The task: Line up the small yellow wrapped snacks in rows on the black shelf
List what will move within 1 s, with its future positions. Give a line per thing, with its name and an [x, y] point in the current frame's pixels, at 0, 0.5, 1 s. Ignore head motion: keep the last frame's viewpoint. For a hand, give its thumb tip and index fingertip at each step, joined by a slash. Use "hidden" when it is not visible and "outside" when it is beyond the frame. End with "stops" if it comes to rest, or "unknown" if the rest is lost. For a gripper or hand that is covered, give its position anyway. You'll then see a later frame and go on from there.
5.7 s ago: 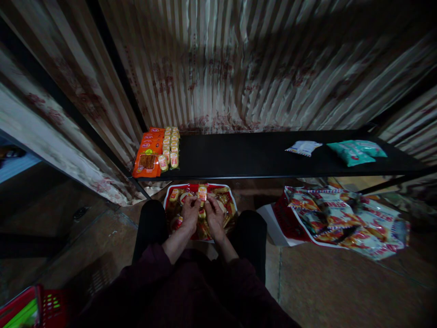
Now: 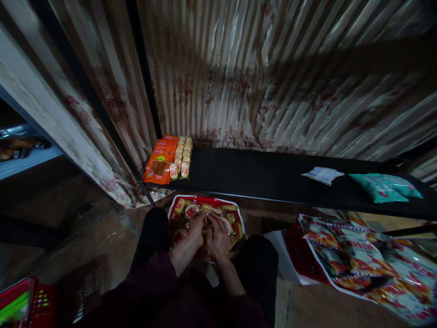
small yellow wrapped snack: [206, 221] [207, 212] [206, 209]
right hand: [211, 228]/[207, 216] [206, 221]/[208, 213] [207, 217]/[208, 211]

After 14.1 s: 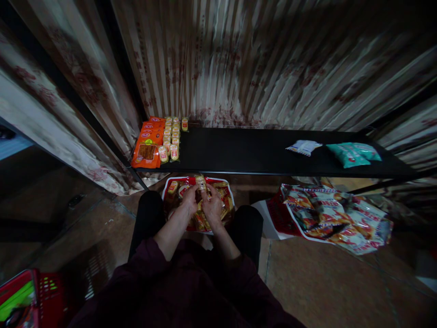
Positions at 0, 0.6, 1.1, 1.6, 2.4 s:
small yellow wrapped snack: [201, 184] [203, 183] [206, 183] [204, 181] [199, 162]
right hand: [205, 190]/[205, 185] [207, 192]/[204, 185] [204, 189]/[206, 183] [204, 186]/[204, 181] [200, 168]/[202, 163]

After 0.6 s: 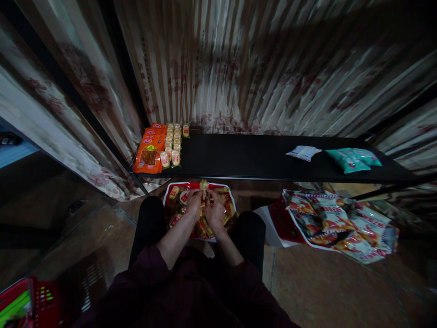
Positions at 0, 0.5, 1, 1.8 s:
small yellow wrapped snack: [204, 189] [206, 189] [204, 186] [200, 167]
left hand: [203, 192]/[201, 191] [202, 192]/[205, 190] [201, 192]/[201, 188] [197, 176]/[197, 171]
right hand: [208, 197]/[205, 190] [205, 194]/[207, 188] [205, 191]/[205, 187] [201, 173]/[202, 169]

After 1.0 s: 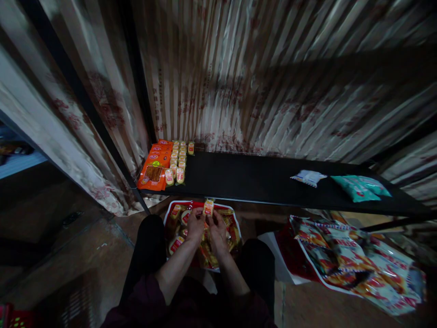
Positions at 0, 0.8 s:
small yellow wrapped snack: [208, 209] [204, 188]
left hand: [205, 215]/[205, 211] [201, 197]/[201, 191]
right hand: [209, 214]/[208, 208] [205, 194]/[206, 189]

